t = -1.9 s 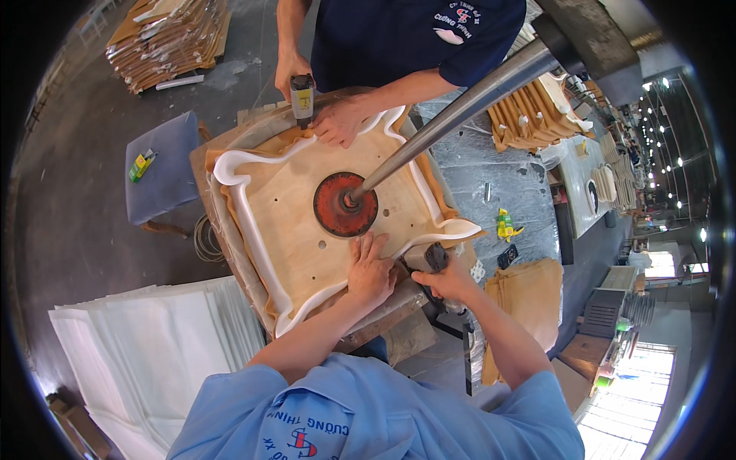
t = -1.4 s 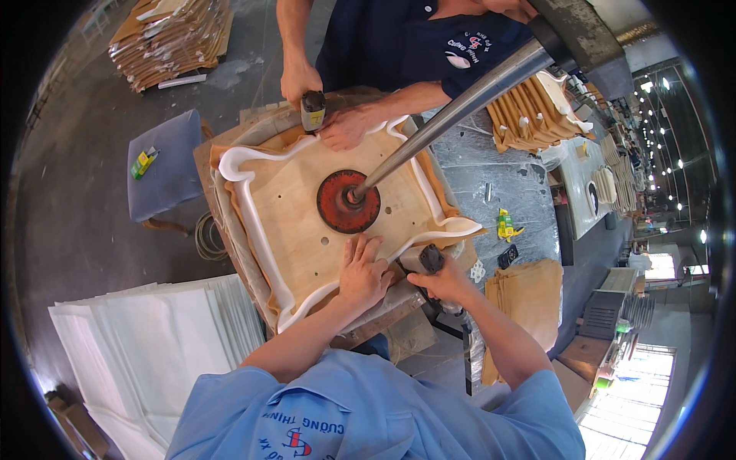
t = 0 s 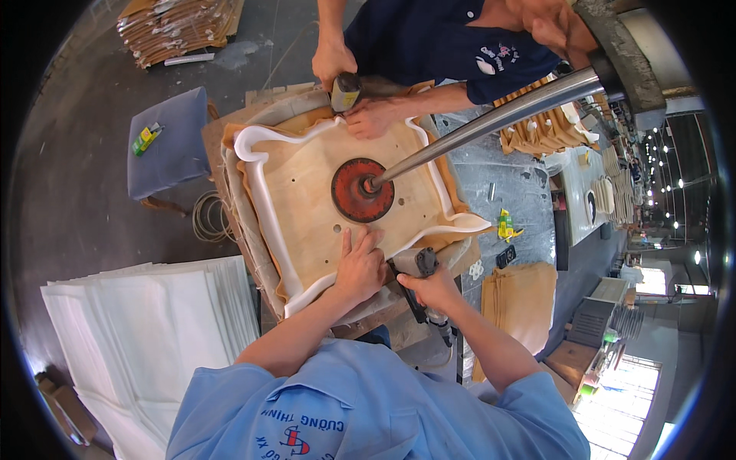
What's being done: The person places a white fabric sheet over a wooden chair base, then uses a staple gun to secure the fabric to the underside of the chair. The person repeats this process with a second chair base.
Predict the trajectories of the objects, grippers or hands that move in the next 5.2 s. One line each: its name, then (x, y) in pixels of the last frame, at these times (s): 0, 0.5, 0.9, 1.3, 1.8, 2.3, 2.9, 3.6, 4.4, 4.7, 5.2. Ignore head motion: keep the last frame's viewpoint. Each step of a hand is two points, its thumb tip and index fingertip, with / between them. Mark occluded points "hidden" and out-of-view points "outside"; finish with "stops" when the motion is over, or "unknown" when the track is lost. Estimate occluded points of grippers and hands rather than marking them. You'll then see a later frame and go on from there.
grey pneumatic staple gun: (416, 271) (413, 275) (410, 278) (409, 277) (403, 280) (399, 280) (397, 296) (386, 293) (421, 273) (466, 288) (416, 321)
left hand: (383, 267)/(379, 263) (379, 266)/(378, 264) (376, 264)/(378, 264) (371, 266)/(372, 263) (368, 264)/(371, 256) (369, 279)/(361, 241) outside (362, 392)/(380, 391) (284, 291)/(289, 269) (327, 293)/(328, 282) (382, 293)/(378, 285)
right hand: (399, 277)/(407, 277) (395, 282)/(403, 280) (393, 288)/(401, 287) (389, 284)/(399, 281) (383, 284)/(394, 280) (379, 288)/(391, 289) (378, 303)/(397, 278) (372, 305)/(387, 277) (409, 282)/(428, 256) (444, 295)/(455, 275) (399, 323)/(406, 314)

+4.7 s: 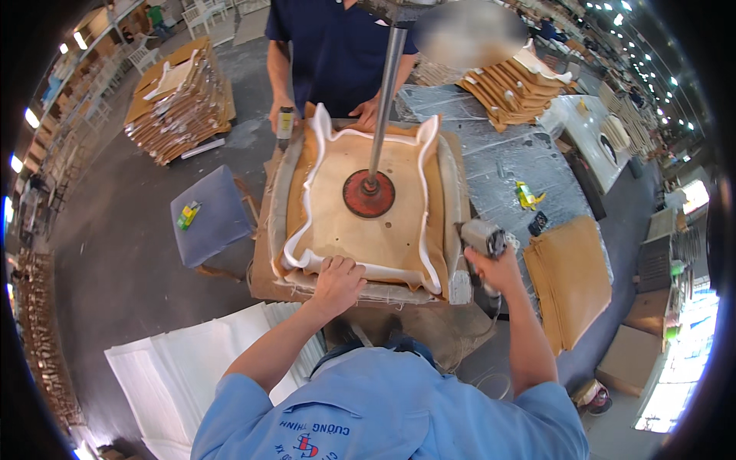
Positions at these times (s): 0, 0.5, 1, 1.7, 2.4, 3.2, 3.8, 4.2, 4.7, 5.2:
grey pneumatic staple gun: (483, 242) (453, 290) (455, 282) (451, 265) (452, 254) (456, 252) (416, 275) (408, 274) (453, 276) (453, 255)
left hand: (364, 283)/(362, 273) (415, 274)/(410, 268) (422, 272)/(416, 270) (427, 263)/(422, 264) (432, 260)/(428, 258) (383, 283)/(378, 282) (385, 275)/(381, 274) (385, 278)/(382, 275) (422, 264)/(418, 254) (431, 259)/(425, 255)
right hand: (463, 253)/(470, 235) (436, 295)/(442, 287) (439, 290)/(448, 272) (436, 271)/(440, 271) (437, 261)/(444, 261) (436, 255)/(447, 255) (399, 283)/(404, 286) (388, 279)/(399, 284) (437, 278)/(442, 277) (438, 259)/(443, 261)

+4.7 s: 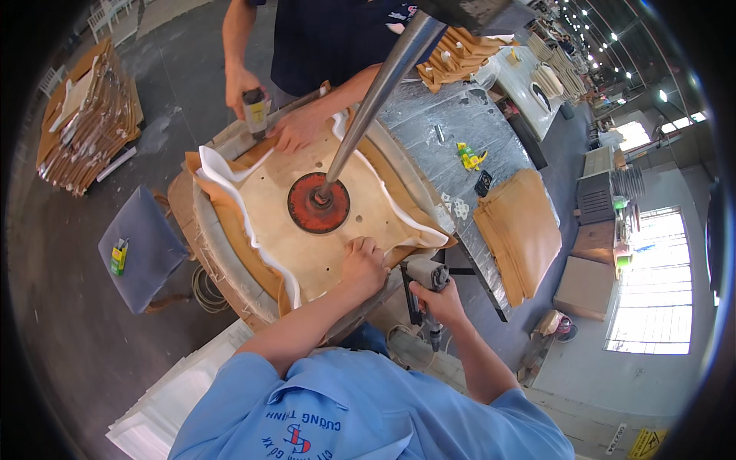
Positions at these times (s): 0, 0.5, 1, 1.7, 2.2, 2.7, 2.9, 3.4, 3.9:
grey pneumatic staple gun: (425, 277) (421, 255) (417, 249) (410, 255) (407, 258) (402, 260) (402, 260) (398, 267) (395, 272)
left hand: (389, 268)/(381, 257) (395, 260)/(387, 255) (392, 257)/(386, 256) (386, 260)/(380, 255) (383, 264)/(377, 260) (379, 269)/(371, 262) (374, 274)/(367, 265) (367, 273)/(363, 265) (365, 270)/(364, 265)
right hand: (410, 283)/(413, 280) (407, 262)/(410, 261) (402, 259)/(407, 256) (397, 265)/(402, 256) (395, 269)/(401, 261) (387, 269)/(394, 266) (388, 270)/(395, 266) (383, 276)/(390, 273) (381, 281)/(392, 281)

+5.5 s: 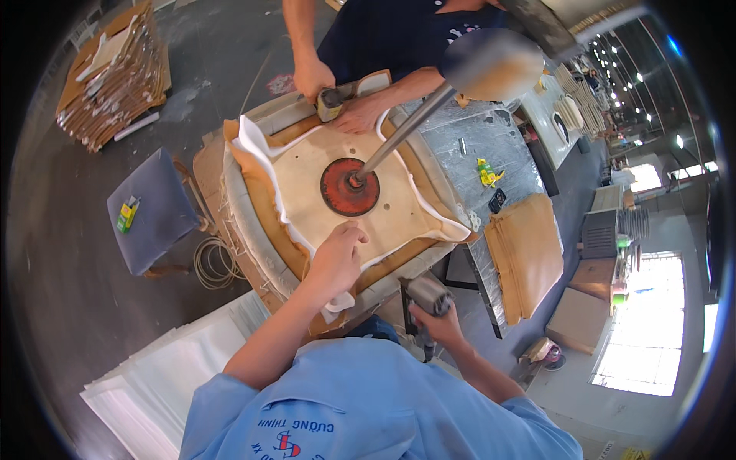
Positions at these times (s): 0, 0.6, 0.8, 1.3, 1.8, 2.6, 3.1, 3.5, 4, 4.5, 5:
grey pneumatic staple gun: (425, 299) (474, 269) (478, 229) (471, 209) stops
wooden chair seat with white foam and tan cover: (347, 200) (355, 191) (362, 192) (360, 184) (350, 195) stops
left hand: (361, 255)/(368, 244) (388, 307)/(390, 271) (383, 300)/(376, 267) (378, 302)/(377, 269) (368, 307)/(360, 278) (372, 297)/(359, 279) (370, 298)/(357, 278) (362, 300)/(352, 277) (371, 303)/(367, 273) (372, 302)/(367, 273) (403, 292)/(404, 268)
right hand: (407, 301)/(411, 290) (465, 265)/(468, 265) (473, 227)/(475, 228) (469, 195)/(466, 197) (474, 201)/(474, 200) (427, 191)/(432, 174) (426, 195)/(434, 180) (427, 202)/(436, 185) (426, 212)/(435, 195) (429, 212)/(436, 196) (481, 255)/(483, 248)

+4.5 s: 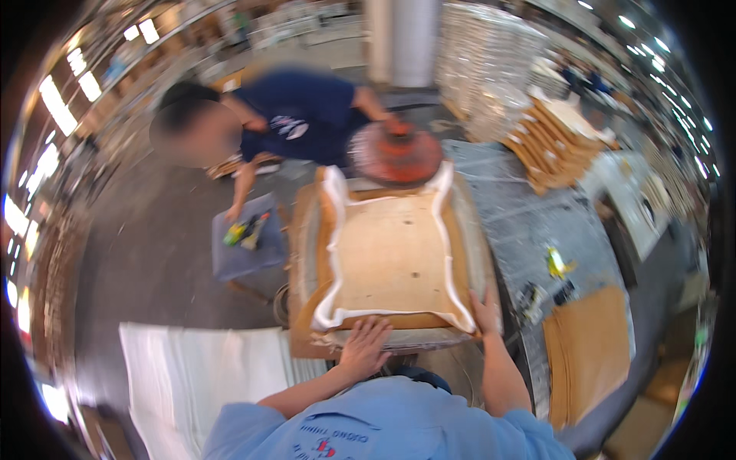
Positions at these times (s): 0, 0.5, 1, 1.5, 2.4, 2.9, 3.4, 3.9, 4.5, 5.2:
tan leather sheet: (589, 350) (589, 350) (589, 350) (590, 341) (590, 339) (597, 344) (644, 350) (651, 329) (633, 374) (616, 307)
left hand: (383, 356)/(384, 328) (414, 356)/(420, 334) (422, 355)/(432, 333) (433, 359)/(415, 335) (439, 351)/(427, 322) (470, 322)/(467, 295) (470, 310)/(455, 285) (473, 320)/(468, 297) (472, 320)/(471, 297) (461, 329)/(457, 303)
right hand: (461, 292)/(474, 280) (516, 345)/(522, 339) (547, 372)/(547, 372) (561, 330)/(563, 327) (575, 338)/(575, 341) (591, 358)/(589, 363) (675, 322)/(675, 324) unknown

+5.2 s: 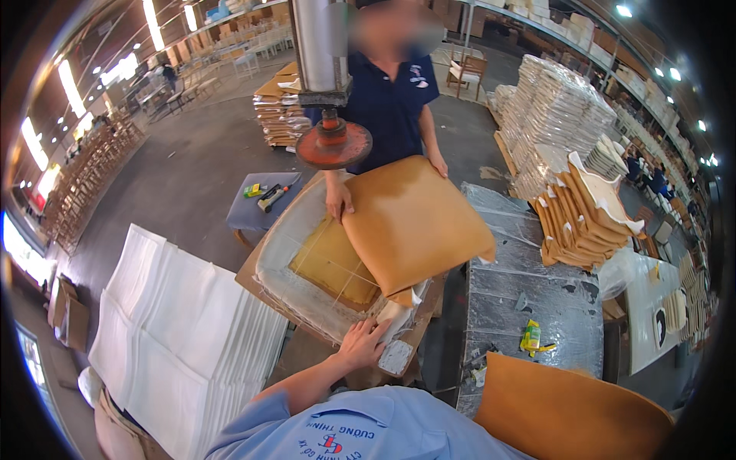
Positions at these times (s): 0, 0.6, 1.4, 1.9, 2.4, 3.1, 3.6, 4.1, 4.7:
padded square swivel mould on a board: (339, 264) (349, 254) (342, 253) (333, 242) stops
tan leather sheet: (569, 412) (567, 394) (492, 419) (403, 283) (351, 104) (359, 188) (352, 254) (352, 266) (351, 261)
left hand: (384, 344)/(392, 318) (334, 348)/(341, 325) (308, 337)/(319, 308) (295, 219)/(307, 219) (257, 32)/(258, 36) (261, 188)/(266, 186) (250, 273)/(260, 277) (252, 297)/(258, 293) (254, 296)/(259, 290)

